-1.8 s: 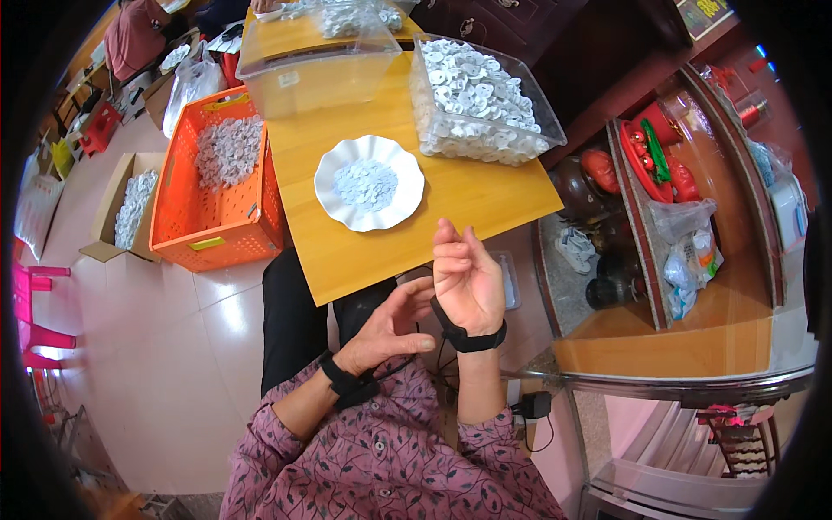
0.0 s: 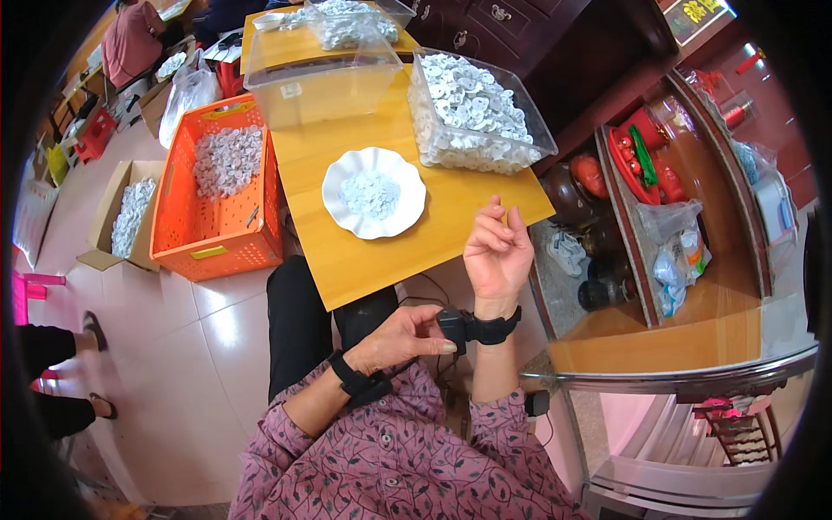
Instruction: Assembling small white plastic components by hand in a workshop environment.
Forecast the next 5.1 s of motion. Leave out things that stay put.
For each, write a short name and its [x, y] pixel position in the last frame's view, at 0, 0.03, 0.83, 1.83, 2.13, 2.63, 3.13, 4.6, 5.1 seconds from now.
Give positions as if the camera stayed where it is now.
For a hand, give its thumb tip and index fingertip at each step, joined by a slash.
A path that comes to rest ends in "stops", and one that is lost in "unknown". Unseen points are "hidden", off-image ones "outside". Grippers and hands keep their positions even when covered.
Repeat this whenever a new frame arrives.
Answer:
left hand: [450, 346]/[459, 326] [449, 347]/[457, 330] [415, 308]/[426, 294] [174, 258]/[196, 235] [121, 311]/[131, 296] [188, 308]/[188, 298] [221, 283]/[225, 274] [224, 280]/[247, 264] [201, 287]/[221, 268]
right hand: [522, 208]/[505, 199] [521, 208]/[504, 199] [530, 225]/[513, 214] [428, 339]/[436, 335] [406, 374]/[411, 361] [337, 388]/[331, 373] [271, 390]/[257, 367] [429, 368]/[426, 366] [442, 402]/[437, 401]

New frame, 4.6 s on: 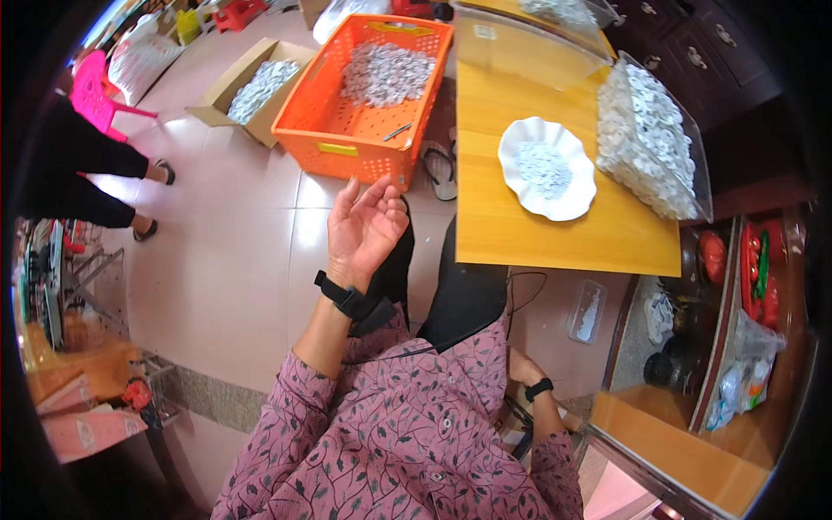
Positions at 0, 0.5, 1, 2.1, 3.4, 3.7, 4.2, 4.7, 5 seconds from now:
left hand: [351, 183]/[385, 178] [320, 179]/[353, 169] [337, 165]/[370, 159] [406, 109]/[411, 107] [482, 38]/[494, 53] [483, 41]/[491, 59] [432, 131]/[444, 147] [460, 201]/[466, 209] [493, 196]/[495, 204]
right hand: [497, 358]/[494, 355] [487, 395]/[483, 391] [501, 394]/[498, 390] [505, 331]/[501, 328] [594, 244]/[593, 234] [591, 230]/[588, 217] [656, 173]/[655, 164] [627, 147]/[637, 140] [631, 150]/[642, 141]

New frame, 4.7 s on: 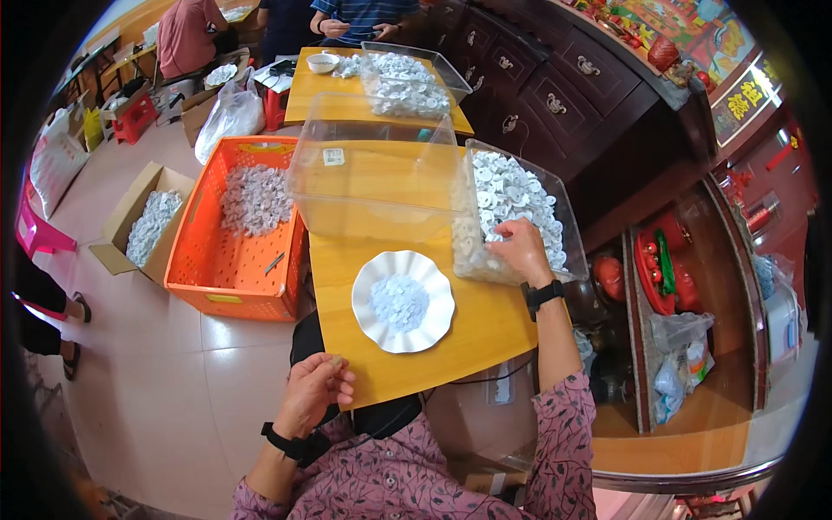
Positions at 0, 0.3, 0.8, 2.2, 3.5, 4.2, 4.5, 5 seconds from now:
white scalloped dish of small pale pieces: [403, 302] [403, 302] [403, 302] [403, 338] stops
left hand: [336, 359]/[344, 362] [364, 345]/[370, 347] [362, 340]/[368, 339] [368, 362]/[371, 361] [326, 172]/[328, 172] [326, 171]/[320, 164] [339, 165]/[337, 159] [346, 193]/[337, 191]
right hand: [490, 244]/[501, 231] [495, 245]/[506, 230] [494, 209]/[518, 175] [480, 238]/[493, 208] [489, 232]/[495, 213] [487, 241]/[511, 212] [491, 240]/[521, 207] [481, 269]/[495, 257]

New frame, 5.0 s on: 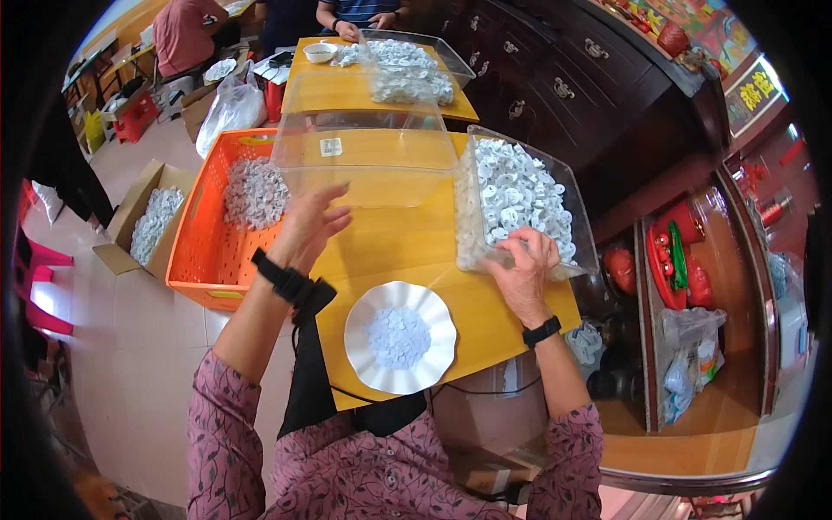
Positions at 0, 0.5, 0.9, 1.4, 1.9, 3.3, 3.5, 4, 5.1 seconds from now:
white scalloped dish of small pale pieces: [400, 337] [400, 337] [400, 337] [400, 337] [400, 337] [400, 337] [400, 337] [400, 337] [438, 356]
empty clear plastic bin: [367, 140] [363, 134] [348, 134] [373, 191] [375, 184] [379, 137] [380, 140] [375, 142] [375, 150]
left hand: [341, 186]/[334, 183] [307, 151]/[307, 145] [290, 174]/[296, 176] [307, 208]/[307, 203] [320, 186]/[320, 176] [335, 141]/[332, 139] [328, 137]/[320, 139] [309, 157]/[311, 164] [400, 336]/[396, 320]
right hand: [487, 263]/[501, 251] [480, 255]/[496, 252] [477, 254]/[492, 250] [500, 241]/[511, 227] [505, 223]/[533, 189] [513, 229]/[542, 190] [509, 233]/[528, 191] [506, 227]/[516, 202] [530, 207]/[535, 192]

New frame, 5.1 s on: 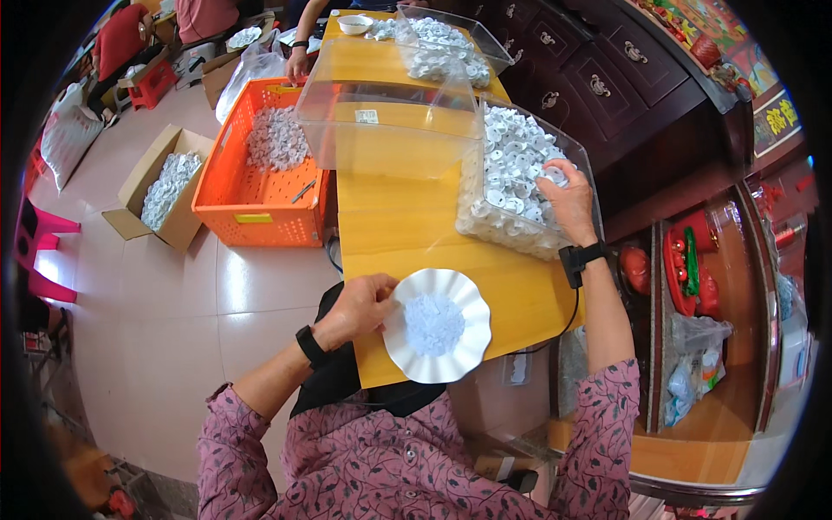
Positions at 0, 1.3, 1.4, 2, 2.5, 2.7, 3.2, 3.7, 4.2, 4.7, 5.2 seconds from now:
white scalloped dish of small pale pieces: [435, 325] [416, 332] [415, 332] [423, 325] stops
handful of white plastic parts: [554, 177] [434, 248] stops
handful of white plastic parts: hidden hidden hidden hidden [526, 179] [539, 176] [492, 242] [471, 254] stops
left hand: [398, 301]/[396, 285] [371, 311]/[373, 304] [371, 310]/[372, 303] [371, 308]/[371, 296] [369, 304]/[368, 297] [371, 310]/[370, 302] [370, 316]/[366, 305] [369, 314]/[364, 303] [341, 305]/[327, 283] [342, 305]/[337, 275] [336, 303]/[331, 272]
right hand: [541, 181]/[546, 168] [441, 248]/[444, 236] [446, 245]/[449, 235] [488, 198]/[504, 159] [512, 179]/[515, 171] [522, 173]/[526, 168] [467, 239]/[475, 233] [458, 251]/[463, 235] [569, 230]/[539, 233] [565, 227]/[554, 223] [572, 220]/[562, 222]

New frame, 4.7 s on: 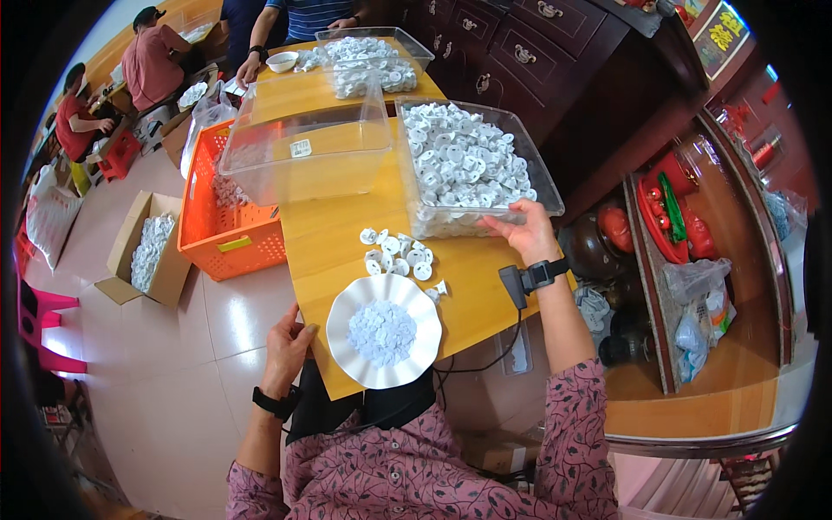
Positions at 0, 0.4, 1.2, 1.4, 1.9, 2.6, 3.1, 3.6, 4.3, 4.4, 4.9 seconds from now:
white scalloped dish of small pale pieces: [383, 330] [383, 330] [383, 330] [383, 330] [383, 330] [383, 330] [385, 320] [393, 315] [387, 310] stops
empty clear plastic bin: [308, 140] [308, 140] [308, 141] [318, 145] [325, 156] stops
small round white plastic part: [437, 291] [437, 291] [437, 291] [437, 291] [437, 291] [448, 289] [452, 302] [438, 304] [371, 344] [367, 348] [334, 345]
left hand: [312, 327]/[303, 300] [306, 325]/[298, 297] [294, 168]/[287, 164] [304, 175]/[299, 174] [309, 203]/[299, 175] [348, 380]/[348, 363] [367, 370]/[365, 357] [371, 363]/[374, 355] [377, 358]/[382, 337] [377, 363]/[381, 339] [348, 350]/[352, 327]
right hand: [515, 202]/[505, 203] [523, 195]/[516, 199] [530, 197]/[515, 201] [532, 197]/[516, 200] [511, 222]/[500, 225] [449, 292]/[448, 273] [461, 308]/[462, 292] [450, 312]/[450, 299] [394, 348]/[388, 337] [390, 352]/[385, 341] [421, 335]/[420, 324]

